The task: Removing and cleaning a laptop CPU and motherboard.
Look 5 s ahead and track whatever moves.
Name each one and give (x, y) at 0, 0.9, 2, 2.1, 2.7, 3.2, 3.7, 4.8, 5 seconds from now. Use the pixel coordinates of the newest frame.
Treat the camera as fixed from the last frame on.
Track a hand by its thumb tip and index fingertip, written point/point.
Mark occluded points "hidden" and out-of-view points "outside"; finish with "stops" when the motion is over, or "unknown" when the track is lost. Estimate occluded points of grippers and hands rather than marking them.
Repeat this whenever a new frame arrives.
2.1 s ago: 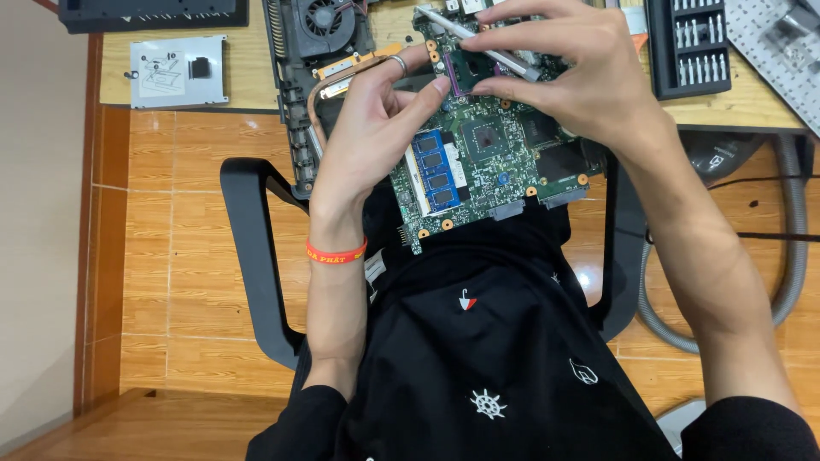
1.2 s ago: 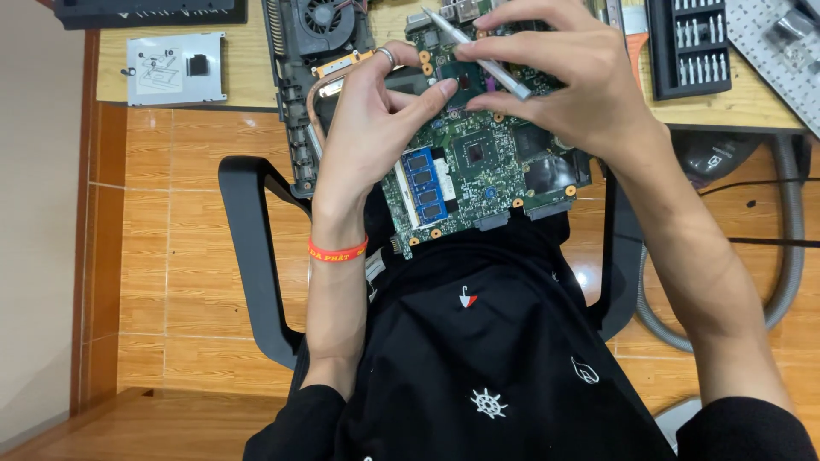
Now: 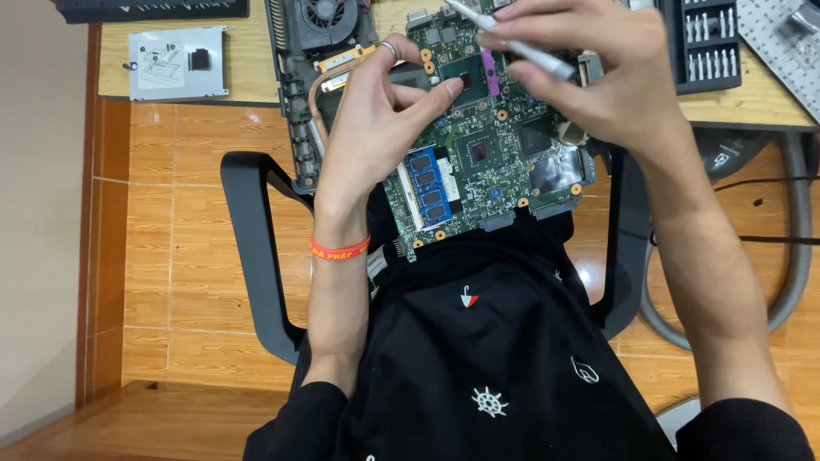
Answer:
silver precision screwdriver: (512, 41) (551, 57) (558, 48) (567, 41) (571, 44) (568, 46) (568, 39) (554, 35) (554, 38)
left hand: (456, 87)/(429, 66) (462, 96)/(420, 52) (462, 89)/(431, 61) (462, 88)/(432, 62) (462, 88)/(432, 63) (465, 90)/(436, 64) stops
right hand: (512, 67)/(505, 37) (538, 55)/(540, 60) (560, 43)/(548, 49) (571, 43)/(555, 44) (571, 40)/(561, 44) (566, 40)/(560, 45) (557, 36)/(554, 31) (535, 60)/(570, 30) (527, 61)/(565, 43)

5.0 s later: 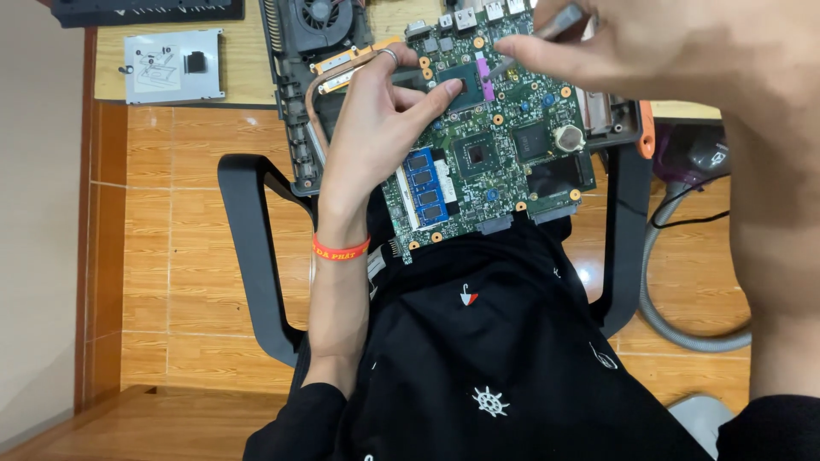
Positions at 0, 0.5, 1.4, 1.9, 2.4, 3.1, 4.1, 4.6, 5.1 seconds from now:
green laptop motherboard: (483, 132) (486, 132) (485, 130) (482, 130) (479, 127) (483, 127) (504, 140) (485, 115) (486, 125)
silver precision screwdriver: (541, 35) (535, 38) (535, 32) (456, 28) (455, 28) (453, 50) hidden hidden (617, 35)
left hand: (455, 89)/(428, 68) (457, 89)/(429, 68) (462, 100)/(419, 47) (433, 70)/(423, 53) (432, 66)/(417, 54) (432, 70)/(433, 60) (430, 85)/(425, 22) (434, 78)/(389, 12) (446, 94)/(401, 131)
right hand: (515, 59)/(553, 40) (514, 54)/(560, 44) (526, 9)/(559, 39) (474, 103)/(442, 57) (469, 97)/(447, 55) (466, 104)/(434, 63) (588, 15)/(536, 21) (600, 25)/outside (564, 43)/(567, 1)

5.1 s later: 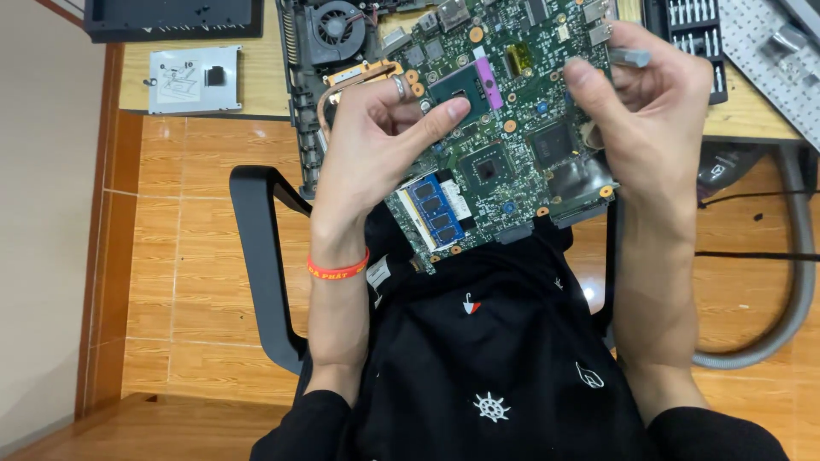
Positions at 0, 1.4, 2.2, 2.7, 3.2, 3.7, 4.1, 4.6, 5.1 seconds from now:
green laptop motherboard: (497, 138) (369, 112) (388, 92) (388, 94) (385, 98) (385, 100) (387, 99) (383, 102) (381, 87)
silver precision screwdriver: (625, 58) (521, 70) (551, 49) (512, 65) (708, 18) (644, 18) (657, 14) (655, 18) (660, 35)
left hand: (459, 108)/(414, 142) (291, 77)/(294, 107) (326, 68)/(314, 67) (326, 72)/(327, 85) (322, 73)/(316, 81) (330, 71)/(323, 87) (332, 73)/(329, 85) (331, 75)/(326, 85) (318, 66)/(313, 74)
right hand: (574, 63)/(577, 24) (598, 54)/(585, 31) (538, 69)/(554, 45) (519, 79)/(544, 60) (673, 31)/(675, 31) (643, 41)/(678, 57) (651, 44)/(679, 62) (655, 49)/(657, 42) (631, 148)/(653, 84)

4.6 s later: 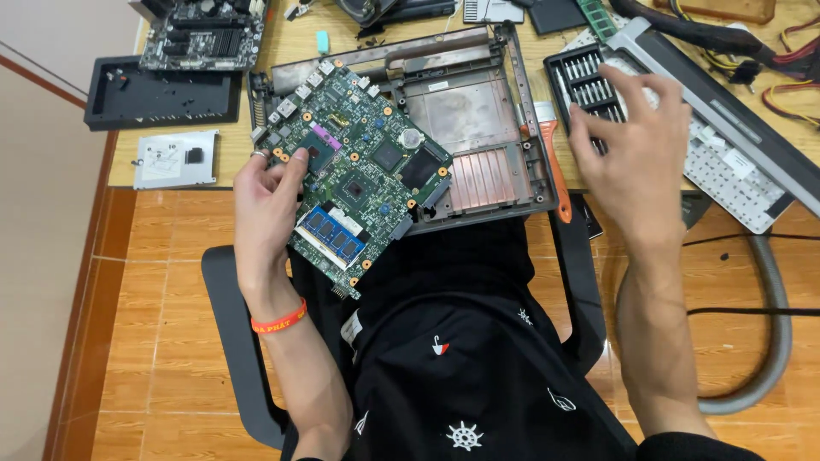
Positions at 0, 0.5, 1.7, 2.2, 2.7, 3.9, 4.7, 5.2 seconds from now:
green laptop motherboard: (351, 170) (349, 157) (343, 157) (343, 157) (378, 138) (445, 170) (432, 159) (397, 125)
orange-handled paintbrush: (550, 138) (550, 138) (552, 139) (648, 129) (438, 186) (464, 118) (471, 150) (607, 151)
left hand: (304, 150)/(301, 158) (293, 143)/(289, 149) (291, 146)/(288, 146) (289, 144)/(290, 143) (319, 143)/(321, 148) (342, 163)/(377, 154) (392, 160)/(369, 171) (370, 168)/(298, 141)
right hand: (574, 122)/(576, 116) (565, 203)/(576, 150) (555, 223)/(540, 185) (631, 145)/(641, 130) (493, 174)/(473, 149) (441, 104)/(438, 78) (453, 145)/(451, 119) (596, 139)/(567, 162)

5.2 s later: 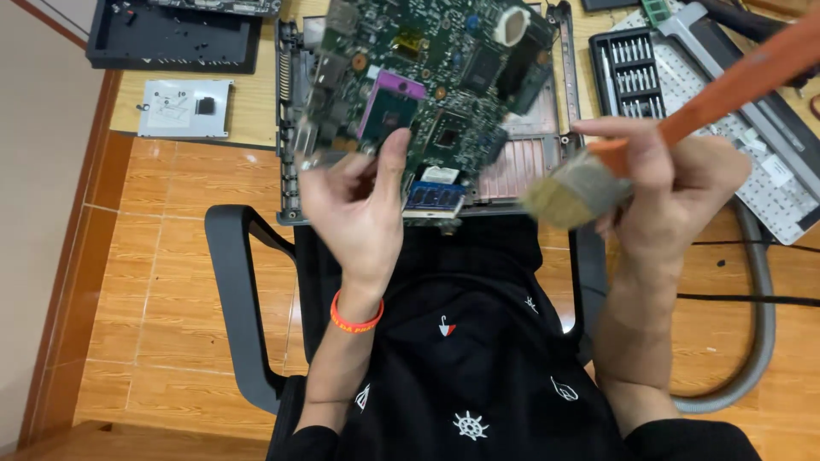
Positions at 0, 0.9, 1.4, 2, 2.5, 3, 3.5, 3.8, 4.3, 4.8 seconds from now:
green laptop motherboard: (433, 96) (434, 108) (447, 114) (453, 119) (452, 119) (449, 119) (452, 119) (454, 120) (452, 122) (451, 115)
orange-handled paintbrush: (647, 143) (594, 98) (565, 104) (572, 107) (569, 106) (572, 107) (572, 114) (571, 109) stops
left hand: (400, 139)/(327, 104) (410, 162)/(456, 122) (427, 174)/(474, 137) (429, 176)/(477, 139) (431, 175)/(477, 139) (430, 171)/(476, 140) (426, 170)/(473, 137) (426, 167)/(474, 138) (423, 168)/(477, 137) (426, 163)/(479, 132)
right hand: (643, 129)/(603, 152) (587, 86)/(556, 60) (581, 69)/(528, 74) (606, 68)/(535, 71) (605, 70)/(521, 48) (582, 77)/(541, 79) (581, 95)/(534, 58) (589, 80)/(543, 72) (587, 83)/(539, 59) (567, 83)/(533, 48)

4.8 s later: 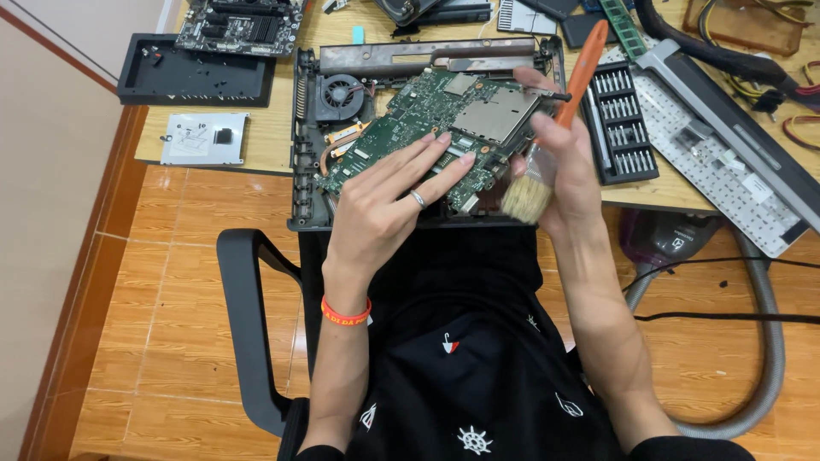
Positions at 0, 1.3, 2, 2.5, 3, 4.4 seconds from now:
green laptop motherboard: (443, 138) (445, 139) (403, 122) (450, 123) (438, 128) (445, 131)
orange-handled paintbrush: (559, 128) (563, 129) (641, 146) (455, 200) (486, 165) (543, 114)
left hand: (421, 182)/(468, 153) (419, 184)/(466, 154) (344, 144)/(326, 137) (404, 152)/(377, 126) (399, 143)/(366, 115) (415, 153)/(370, 107)
right hand: (549, 108)/(518, 77) (605, 94)/(526, 74) (646, 136)/(639, 85) (454, 190)/(437, 165) (472, 170)/(461, 153) (532, 122)/(526, 105)

